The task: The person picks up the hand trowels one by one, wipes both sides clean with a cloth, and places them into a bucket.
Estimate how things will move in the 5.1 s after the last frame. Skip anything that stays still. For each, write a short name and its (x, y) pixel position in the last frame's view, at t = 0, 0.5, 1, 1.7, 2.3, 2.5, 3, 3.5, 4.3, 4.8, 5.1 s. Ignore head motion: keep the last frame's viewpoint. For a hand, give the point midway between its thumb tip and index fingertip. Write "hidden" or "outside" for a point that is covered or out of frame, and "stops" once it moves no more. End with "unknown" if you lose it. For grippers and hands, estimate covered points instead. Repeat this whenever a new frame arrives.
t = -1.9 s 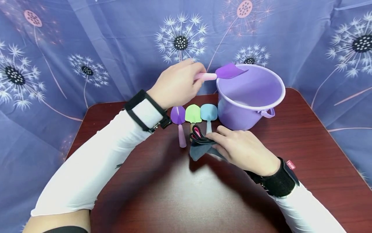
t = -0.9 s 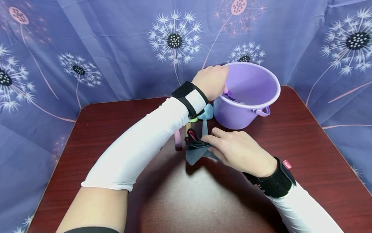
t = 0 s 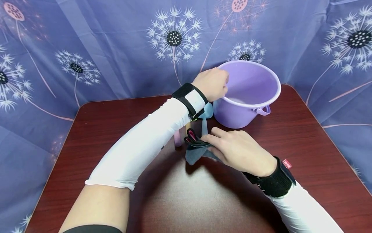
purple pointed trowel with pink handle: (177, 135) (177, 135) (177, 135) (177, 135) (177, 135) (169, 124) (167, 124) (160, 121) (134, 111) (101, 121) hidden
folded gray and pink cloth: (199, 148) (198, 149) (199, 147) (198, 147) (199, 147) (199, 147) (199, 147) (198, 147) (192, 135) (185, 126) (182, 123)
left hand: (227, 84) (228, 81) (209, 68) (176, 107) (178, 129) (179, 130) (176, 129) (170, 126) (157, 118) (156, 120) (158, 123)
right hand: (207, 146) (207, 146) (207, 145) (207, 145) (208, 145) (207, 145) (208, 145) (207, 144) (204, 134) (199, 126) (196, 123)

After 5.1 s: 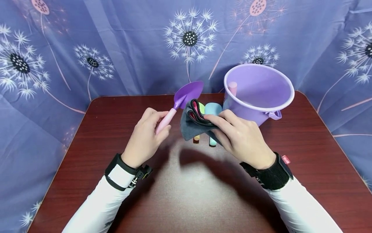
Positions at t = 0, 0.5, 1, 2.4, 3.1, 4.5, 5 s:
purple pointed trowel with pink handle: (175, 108) (179, 116) (184, 116) (181, 114) (186, 117) (183, 114) (181, 113)
folded gray and pink cloth: (196, 122) (196, 120) (202, 114) (210, 107) (203, 114) (212, 108) (216, 105)
left hand: (171, 121) (175, 124) (178, 127) (175, 125) (177, 130) (174, 127) (173, 125)
right hand: (211, 122) (210, 120) (217, 114) (224, 109) (216, 115) (226, 109) (229, 107)

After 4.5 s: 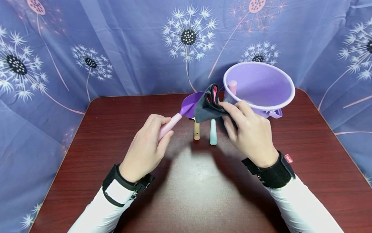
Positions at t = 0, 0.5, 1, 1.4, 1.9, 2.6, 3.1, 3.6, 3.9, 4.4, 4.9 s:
folded gray and pink cloth: (212, 107) (216, 105) (206, 112) (199, 120) (196, 123) (198, 120) (209, 111) (213, 108) (212, 108) (205, 111) (200, 117)
right hand: (225, 109) (228, 106) (220, 114) (212, 121) (208, 125) (211, 121) (222, 111) (225, 109) (224, 109) (219, 113) (213, 119)

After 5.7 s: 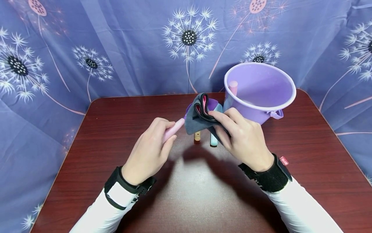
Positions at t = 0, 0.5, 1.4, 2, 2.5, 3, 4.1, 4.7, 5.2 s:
purple pointed trowel with pink handle: (185, 119) (184, 118) (181, 116) (181, 115) (176, 110) (175, 111) (183, 120) (180, 118) (179, 118)
folded gray and pink cloth: (202, 117) (211, 108) (218, 102) (202, 116) (194, 128) (193, 130) (208, 111) (218, 104) (216, 105)
left hand: (177, 132) (175, 130) (173, 129) (173, 128) (168, 123) (167, 122) (170, 129) (167, 128) (164, 130)
right hand: (216, 118) (225, 110) (231, 105) (216, 117) (208, 128) (207, 129) (225, 111) (232, 104) (230, 107)

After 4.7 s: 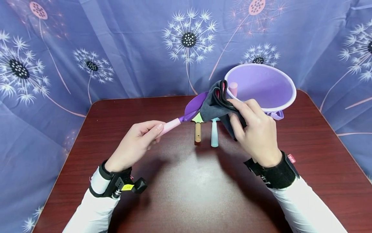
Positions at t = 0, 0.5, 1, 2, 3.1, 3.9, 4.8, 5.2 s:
folded gray and pink cloth: (218, 106) (216, 107) (207, 113) (198, 124) (216, 107) (215, 108) (199, 122) (195, 126)
right hand: (232, 105) (230, 108) (222, 115) (213, 124) (230, 107) (229, 109) (211, 124) (208, 128)

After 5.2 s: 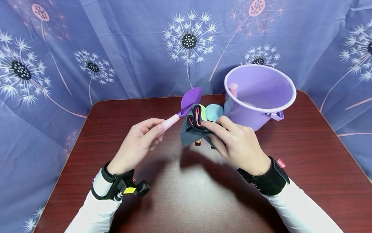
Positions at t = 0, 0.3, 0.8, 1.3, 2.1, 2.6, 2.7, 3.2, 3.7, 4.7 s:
purple pointed trowel with pink handle: (180, 115) (181, 117) (182, 119) (181, 120) stops
folded gray and pink cloth: (196, 127) (195, 128) (198, 126) (207, 116) (214, 110) (212, 112) (211, 112) (205, 117) (200, 123) (209, 114)
left hand: (168, 126) (170, 128) (170, 129) (169, 130) (170, 130) (170, 130) (170, 130) (174, 132) (174, 132) (168, 131)
right hand: (209, 128) (209, 129) (212, 125) (221, 115) (227, 110) (225, 112) (225, 113) (220, 118) (215, 122) (222, 114)

